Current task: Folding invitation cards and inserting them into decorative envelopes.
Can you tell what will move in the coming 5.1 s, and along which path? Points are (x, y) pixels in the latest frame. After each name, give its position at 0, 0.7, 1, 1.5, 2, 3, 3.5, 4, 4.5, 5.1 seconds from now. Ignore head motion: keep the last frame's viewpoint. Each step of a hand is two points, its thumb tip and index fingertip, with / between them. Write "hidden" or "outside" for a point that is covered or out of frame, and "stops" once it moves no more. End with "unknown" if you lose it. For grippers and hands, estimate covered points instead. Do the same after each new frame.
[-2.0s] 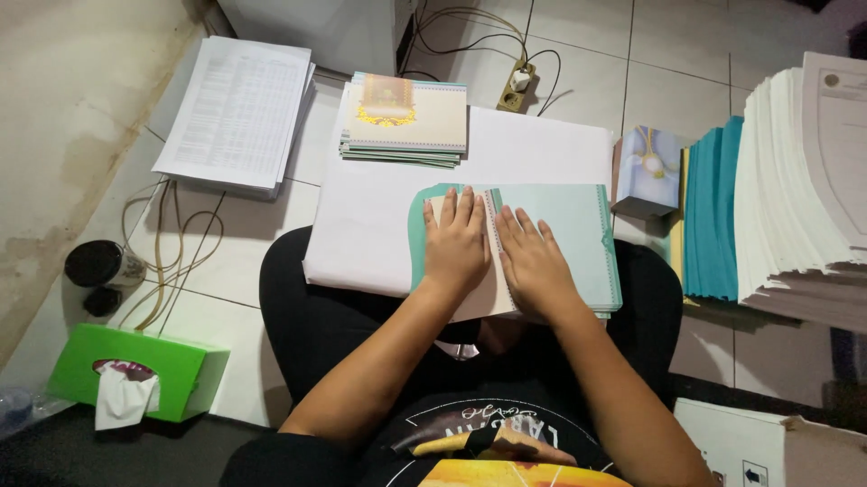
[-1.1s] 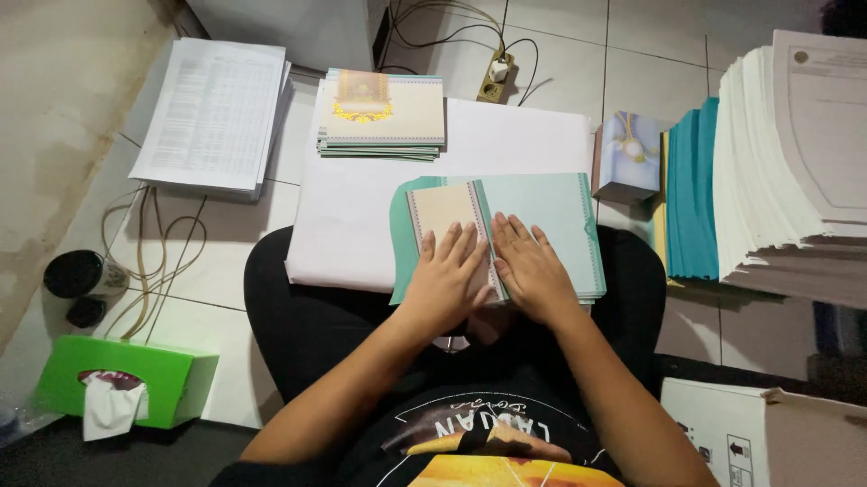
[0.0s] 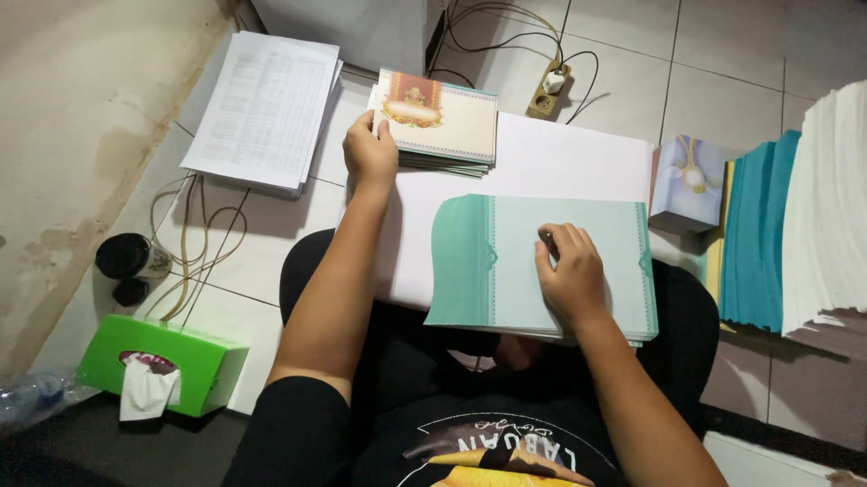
cream and teal invitation card: (539, 264) (539, 263) (544, 263) (547, 263) (539, 263) (515, 264) (518, 265) (521, 263) (521, 263) (496, 273)
left hand: (381, 121)/(372, 113) (556, 287)/(566, 252) (561, 296)/(569, 258) (564, 285)/(561, 267) (562, 270)/(552, 272) (543, 259)/(546, 221) (554, 228)/(559, 196) (559, 227)/(565, 201) (545, 300)/(570, 259) (540, 280)/(546, 252)
right hand: (539, 243)/(541, 235) (630, 280)/(667, 265) (638, 301)/(663, 275) (608, 298)/(573, 250) (627, 303)/(613, 246) (550, 304)/(555, 265) (554, 286)/(560, 246) (555, 252)/(565, 214) (640, 277)/(619, 254) (646, 266)/(630, 250)

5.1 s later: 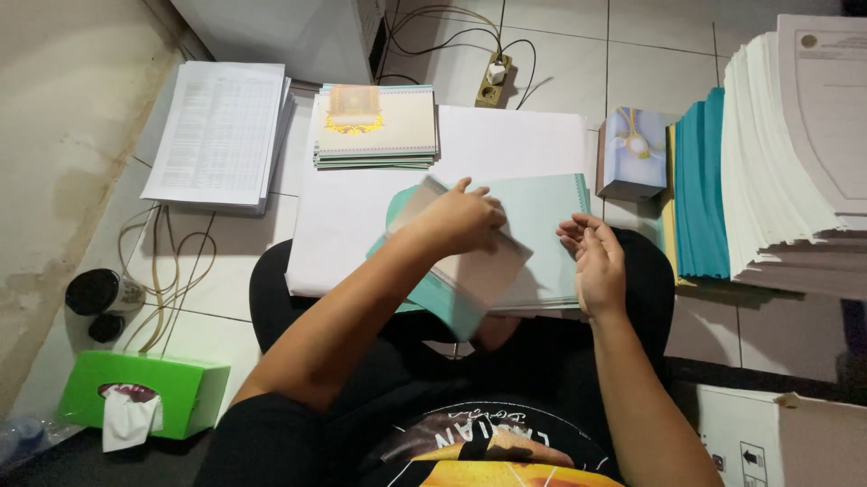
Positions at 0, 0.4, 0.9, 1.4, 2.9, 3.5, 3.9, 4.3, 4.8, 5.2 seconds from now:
cream and teal invitation card: (454, 257) (473, 236) (461, 247) stops
left hand: (495, 258)/(498, 231) (443, 218)/(424, 184) (486, 233)/(473, 188) (482, 236)/(478, 197) (473, 241)/(497, 226) (478, 242)/(486, 199) (479, 238)/(484, 210) (472, 231)/(467, 194) (472, 229)/(465, 195) (489, 331)/(509, 260)
right hand: (589, 229)/(574, 217) (523, 259)/(530, 227) (524, 271)/(500, 252) (504, 245)/(488, 207) (514, 266)/(516, 221) (511, 277)/(506, 235) (499, 248)/(488, 212) (504, 275)/(492, 239) (503, 263)/(487, 225) (557, 232)/(541, 210)

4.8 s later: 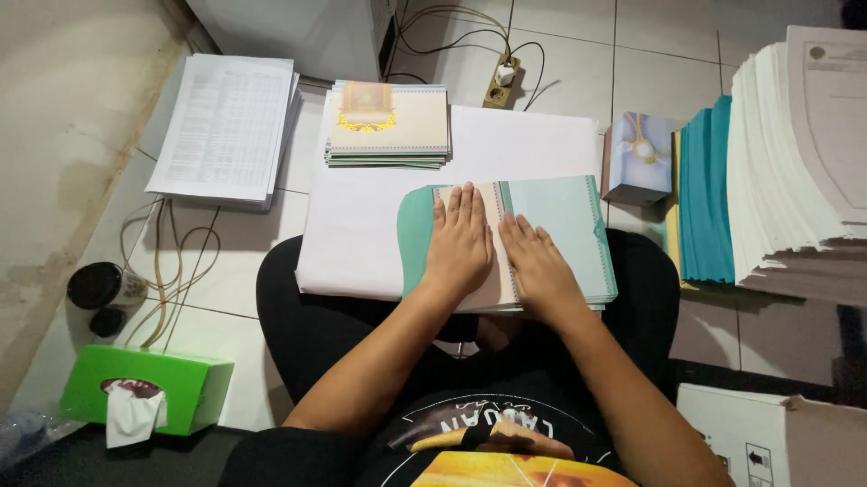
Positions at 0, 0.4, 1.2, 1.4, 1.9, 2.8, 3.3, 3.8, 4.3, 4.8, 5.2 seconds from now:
cream and teal invitation card: (477, 245) (479, 246) (472, 245) (512, 262) (452, 148) (389, 118) stops
cream and teal invitation card: hidden hidden hidden (494, 237) (494, 237) (515, 225) (544, 241) (554, 240) (531, 235) (525, 241) (521, 239)
left hand: (486, 229)/(479, 195) (501, 331)/(523, 261) (496, 282)/(521, 269) (473, 264)/(491, 239) (382, 177)/(381, 170) (519, 262)/(518, 227) (534, 271)/(536, 235) (515, 239)/(522, 241) (520, 244)/(528, 237) (518, 236)/(528, 239) (501, 232)/(503, 259)
right hand: (515, 263)/(500, 226) (570, 233)/(555, 212) (559, 230)/(552, 214) (536, 254)/(560, 199) (532, 209)/(527, 189) (539, 226)/(528, 215) (590, 261)/(601, 235) (568, 289)/(539, 252) (639, 314)/(648, 247) (555, 265)/(546, 234) (544, 273)/(535, 241)

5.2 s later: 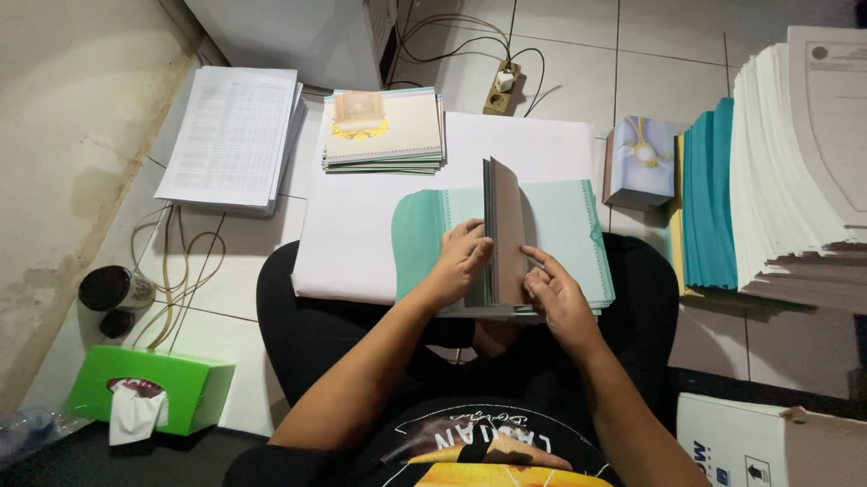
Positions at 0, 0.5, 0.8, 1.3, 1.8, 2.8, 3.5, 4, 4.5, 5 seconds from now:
cream and teal invitation card: (488, 243) (490, 247) (483, 250) (472, 254) (466, 254) (469, 261) (451, 281) (445, 288) (465, 268) (472, 262)
left hand: (487, 237)/(492, 265) (479, 236)/(441, 182) (515, 237)/(522, 204) (501, 232)/(504, 194) (501, 229)/(497, 194) (496, 230)/(494, 194) (492, 303)/(516, 237) (483, 290)/(483, 246) (454, 243)/(428, 190) (494, 254)/(495, 215)
right hand: (529, 278)/(521, 246) (509, 275)/(518, 236) (511, 281)/(515, 236) (510, 245)/(513, 207) (506, 227)/(510, 192) (507, 256)/(514, 215) (581, 248)/(584, 216) (581, 248)/(568, 220) (545, 265)/(512, 242) (513, 248)/(498, 210)

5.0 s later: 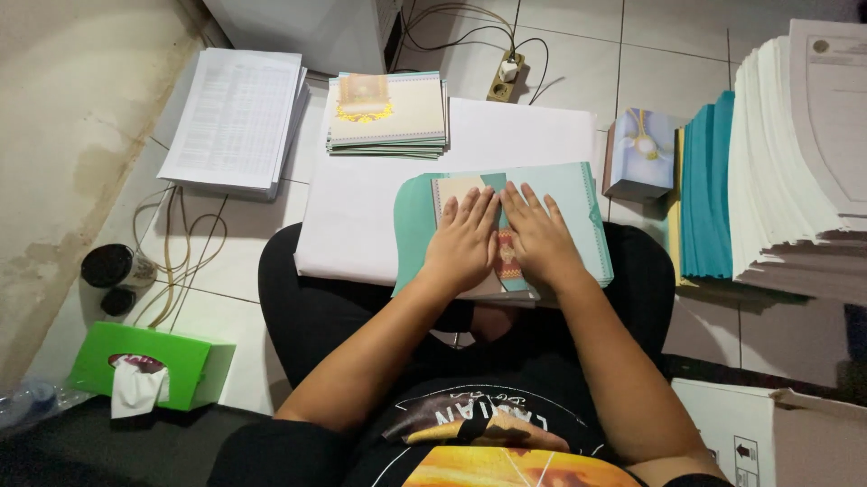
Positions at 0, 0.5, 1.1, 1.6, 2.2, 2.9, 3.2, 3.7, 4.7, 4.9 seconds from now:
left hand: (496, 237)/(498, 199) (493, 232)/(492, 192) (489, 235)/(488, 192) (472, 231)/(480, 197) (480, 232)/(504, 209) (484, 230)/(494, 224) (484, 235)/(499, 194) (487, 231)/(485, 199) stops
right hand: (515, 232)/(501, 194) (521, 258)/(503, 216) (526, 291)/(511, 250) (516, 239)/(501, 201) (529, 254)/(539, 203) (507, 254)/(503, 228) (523, 265)/(504, 237) (493, 207)/(488, 173) (499, 245)/(502, 210) (509, 261)/(509, 225)

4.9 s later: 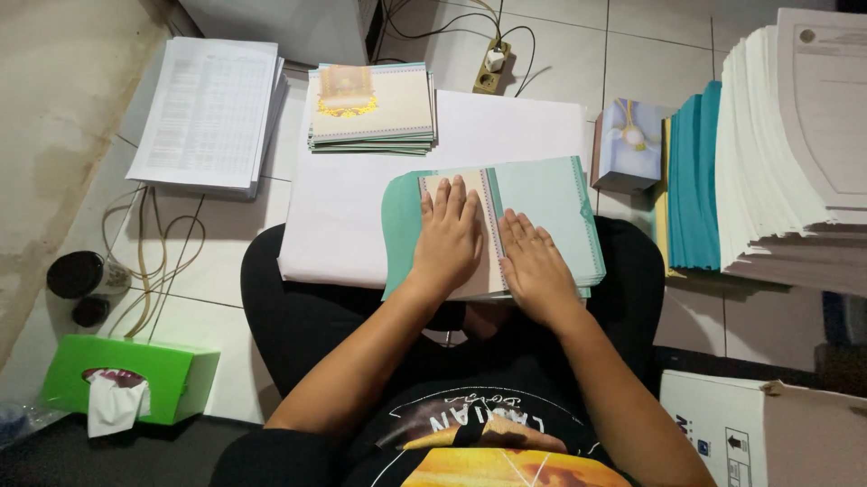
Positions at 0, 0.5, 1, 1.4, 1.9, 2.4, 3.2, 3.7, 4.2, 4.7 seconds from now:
cream and teal invitation card: (462, 233) (463, 219) (369, 104) (371, 99) (364, 109) (321, 90) (327, 99) (351, 125) (347, 123) (358, 124)
stack of unfolded teal cards: (494, 230) (494, 230) (494, 230) (494, 230) (486, 238) (463, 225) (465, 212) (477, 231) (473, 224) (475, 231)
stack of folded invitation cards: (371, 116) (371, 116) (371, 116) (371, 116) (364, 120) (324, 101) (331, 106) (354, 129) (351, 127) (362, 126)
white paper-wrapped lap board: (435, 188) (435, 188) (435, 188) (435, 188) (438, 193) (412, 185) (422, 178) (429, 200) (427, 194) (434, 194)
left hand: (476, 229)/(475, 195) (464, 269)/(471, 251) (316, 105)/(303, 94) (328, 165)/(290, 153) (306, 173)/(290, 186) (263, 165)/(250, 175) (271, 157)/(257, 171) (297, 173)/(283, 186) (295, 171)/(281, 184) (306, 172)/(292, 185)
right hand: (500, 259)/(499, 222) (523, 205)/(506, 202) (511, 215)/(503, 212) (531, 211)/(521, 200) (566, 205)/(567, 212) (543, 195)/(546, 201) (549, 182)/(556, 194) (537, 212)/(563, 211) (543, 199)/(578, 184) (556, 197)/(583, 191)

